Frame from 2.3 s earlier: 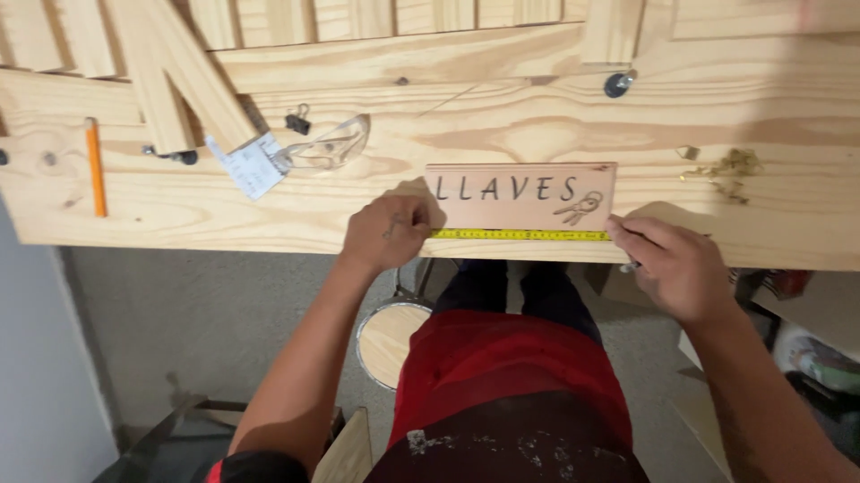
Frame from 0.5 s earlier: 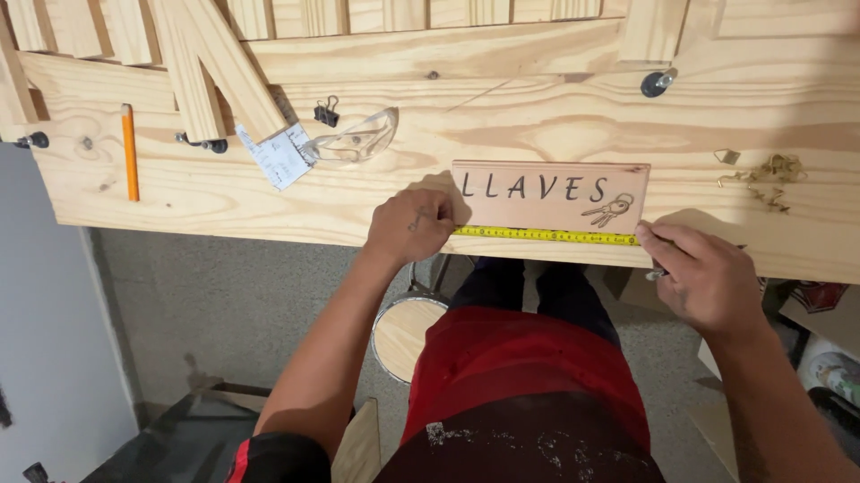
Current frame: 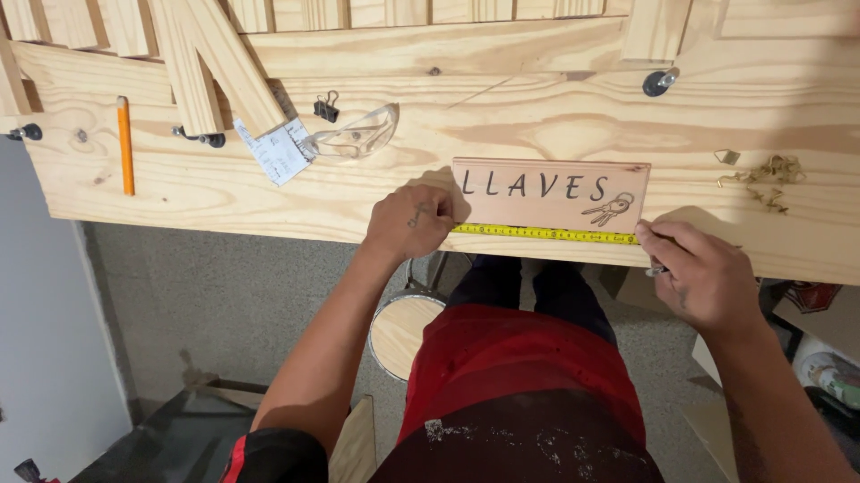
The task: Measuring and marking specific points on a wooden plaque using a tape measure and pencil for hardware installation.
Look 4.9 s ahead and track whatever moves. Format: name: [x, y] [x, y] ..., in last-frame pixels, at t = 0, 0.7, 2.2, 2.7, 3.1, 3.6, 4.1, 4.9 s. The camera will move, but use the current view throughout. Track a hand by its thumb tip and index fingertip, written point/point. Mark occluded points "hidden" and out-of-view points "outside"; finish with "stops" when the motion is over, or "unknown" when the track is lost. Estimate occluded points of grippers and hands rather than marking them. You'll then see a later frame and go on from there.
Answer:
yellow tape measure: [548, 233] [549, 233] [570, 235] stops
black pencil with metal end: [671, 266] [670, 263] hidden [622, 285] [624, 284] [624, 288] [614, 286] [617, 280]
right hand: [666, 265]/[643, 233] [666, 261]/[641, 232] [658, 298]/[652, 309] [593, 310]/[588, 295] [601, 302]/[591, 296] [605, 304]/[595, 300] [599, 304]/[588, 299] [603, 292]/[591, 292]

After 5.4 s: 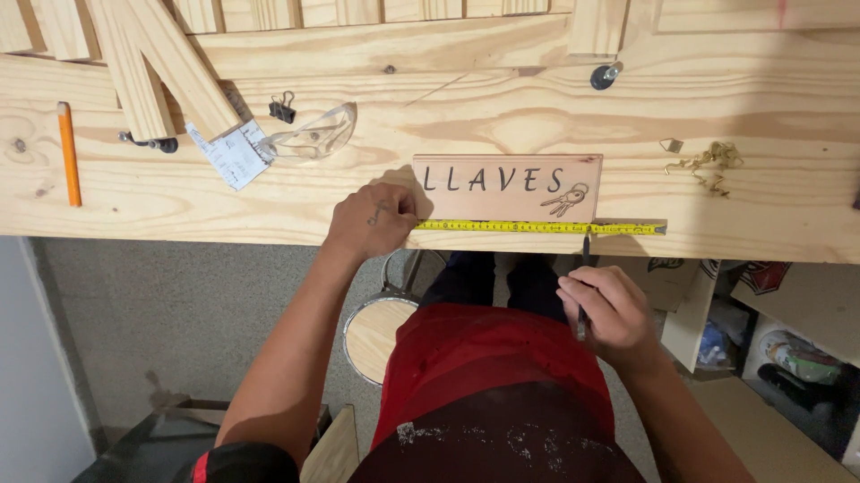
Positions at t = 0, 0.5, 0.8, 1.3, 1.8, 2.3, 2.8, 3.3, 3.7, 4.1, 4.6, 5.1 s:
yellow tape measure: [533, 227] [533, 227] [533, 228] [526, 227] [516, 225] [522, 224] [516, 224] stops
black pencil with metal end: [585, 282] [582, 274] [642, 259] [652, 263] [627, 239] [657, 238] [659, 223] [652, 220] [649, 221] stops
right hand: [563, 289]/[560, 280] [562, 282]/[561, 277] [626, 253]/[619, 249] [643, 240]/[648, 234] [595, 240]/[604, 222] [629, 226]/[630, 216] [613, 219]/[636, 215] [607, 214]/[632, 212] stops

